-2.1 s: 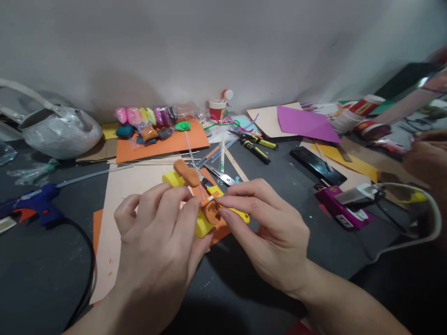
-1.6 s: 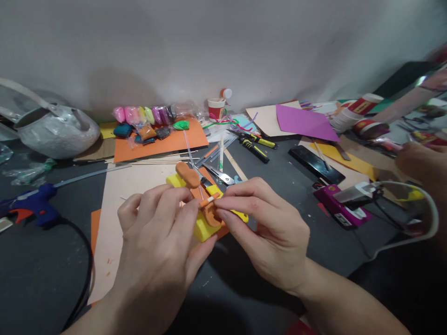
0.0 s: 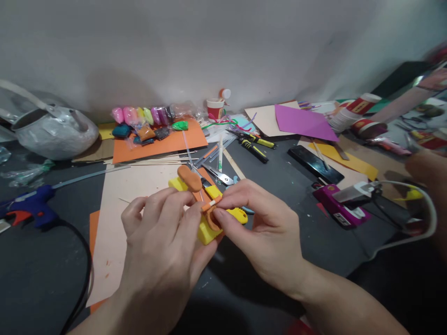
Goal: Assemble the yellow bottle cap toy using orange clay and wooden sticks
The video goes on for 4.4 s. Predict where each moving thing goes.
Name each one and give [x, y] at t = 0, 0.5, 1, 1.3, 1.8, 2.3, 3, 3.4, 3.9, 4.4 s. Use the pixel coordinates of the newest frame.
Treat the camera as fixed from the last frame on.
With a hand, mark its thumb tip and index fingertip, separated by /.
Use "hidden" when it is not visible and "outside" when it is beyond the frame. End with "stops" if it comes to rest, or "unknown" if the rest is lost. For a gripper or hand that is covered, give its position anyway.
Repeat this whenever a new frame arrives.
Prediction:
yellow bottle cap and orange clay toy: [200, 205] [207, 211] [211, 222] [214, 222] [202, 199] [211, 186] [202, 190] [202, 191] [202, 191] [205, 194]
left hand: [206, 222]/[203, 207] [207, 230]/[208, 215] [211, 244]/[211, 227] [215, 248]/[222, 223] [216, 232]/[216, 202] [199, 226]/[212, 192] [185, 204]/[187, 212] [184, 206]/[186, 212] [189, 207]/[189, 211] [175, 195]/[184, 204]
right hand: [217, 206]/[216, 214] [237, 204]/[219, 202] [224, 218]/[213, 219] [234, 199]/[228, 173] [221, 203]/[202, 187] [208, 222]/[201, 203] [203, 224]/[198, 215] [202, 226]/[198, 217] [203, 225]/[197, 214] [202, 225]/[193, 216]

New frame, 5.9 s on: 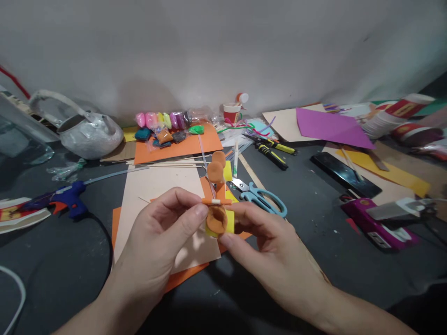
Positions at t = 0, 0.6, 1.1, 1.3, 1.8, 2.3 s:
yellow bottle cap and orange clay toy: [218, 198] [218, 199] [214, 202] [214, 202] [225, 211] [230, 216]
left hand: [210, 201]/[205, 205] [214, 210]/[210, 203] [211, 211]/[213, 209] [209, 210]/[211, 208] [216, 216]/[230, 200] [246, 241]/[230, 199]
right hand: [219, 231]/[213, 220] [218, 232]/[209, 220] [216, 236]/[209, 227] [214, 236]/[207, 225] [230, 221]/[216, 238] [242, 214]/[226, 248]

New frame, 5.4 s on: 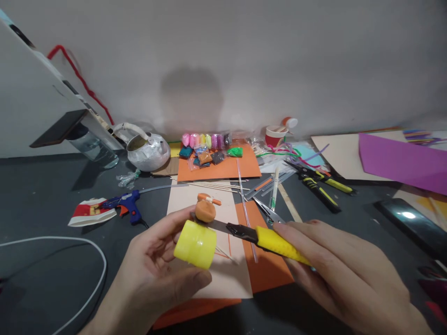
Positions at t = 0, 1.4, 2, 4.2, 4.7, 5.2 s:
yellow utility knife with black tip: [269, 240] [260, 236] [260, 237] hidden [273, 245] [268, 241]
left hand: [221, 268]/[202, 210] [216, 247]/[199, 206] [217, 248]/[201, 206] [212, 260]/[195, 204] [224, 267]/[201, 209] [221, 261]/[203, 209]
right hand: [292, 248]/[274, 230] [280, 248]/[264, 231] [281, 247]/[263, 230] unknown

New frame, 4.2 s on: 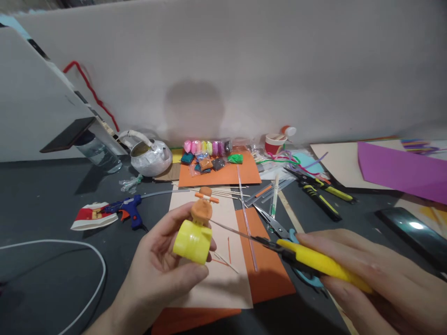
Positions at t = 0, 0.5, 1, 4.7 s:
yellow bottle cap and orange clay toy: [196, 230] [200, 237] [199, 234] [207, 264]
yellow utility knife with black tip: hidden [271, 251] [266, 247] [300, 254]
left hand: [210, 263]/[195, 209] [222, 270]/[201, 214] [219, 264]/[202, 214] [203, 234]/[218, 235]

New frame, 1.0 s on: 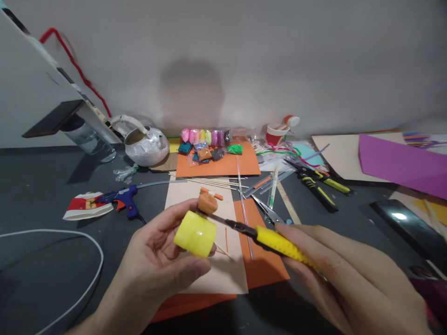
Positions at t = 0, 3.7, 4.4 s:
yellow bottle cap and orange clay toy: [198, 225] [206, 255] [205, 256]
yellow utility knife with black tip: [267, 238] [302, 245] [308, 245]
left hand: [220, 257]/[202, 204] [202, 226]/[217, 226] [203, 227]/[217, 231]
right hand: [294, 256]/[274, 234] [330, 250]/[309, 235] [333, 243]/[313, 226]

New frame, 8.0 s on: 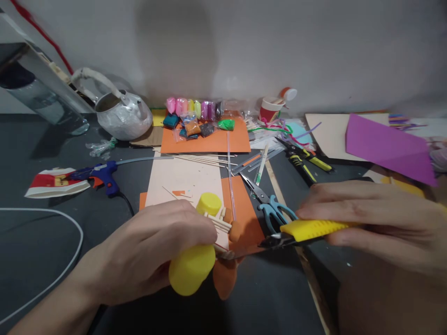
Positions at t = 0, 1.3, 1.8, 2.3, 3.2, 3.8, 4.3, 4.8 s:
yellow bottle cap and orange clay toy: [204, 249] [206, 255] [202, 247] [193, 218] [163, 179] [138, 245] [147, 248] [154, 250]
yellow utility knife with black tip: [293, 233] [294, 232] [305, 210] [270, 176] [215, 201] [204, 258] stops
left hand: [202, 254]/[219, 243] [199, 268]/[228, 245] [219, 268]/[210, 212] [193, 248]/[192, 202] [173, 198]/[152, 173] unknown
right hand: [326, 227]/[298, 220] [325, 227]/[302, 220] [323, 212]/[301, 204] [282, 179]/[274, 183] [218, 211]/[220, 199] [225, 257]/[211, 272] unknown

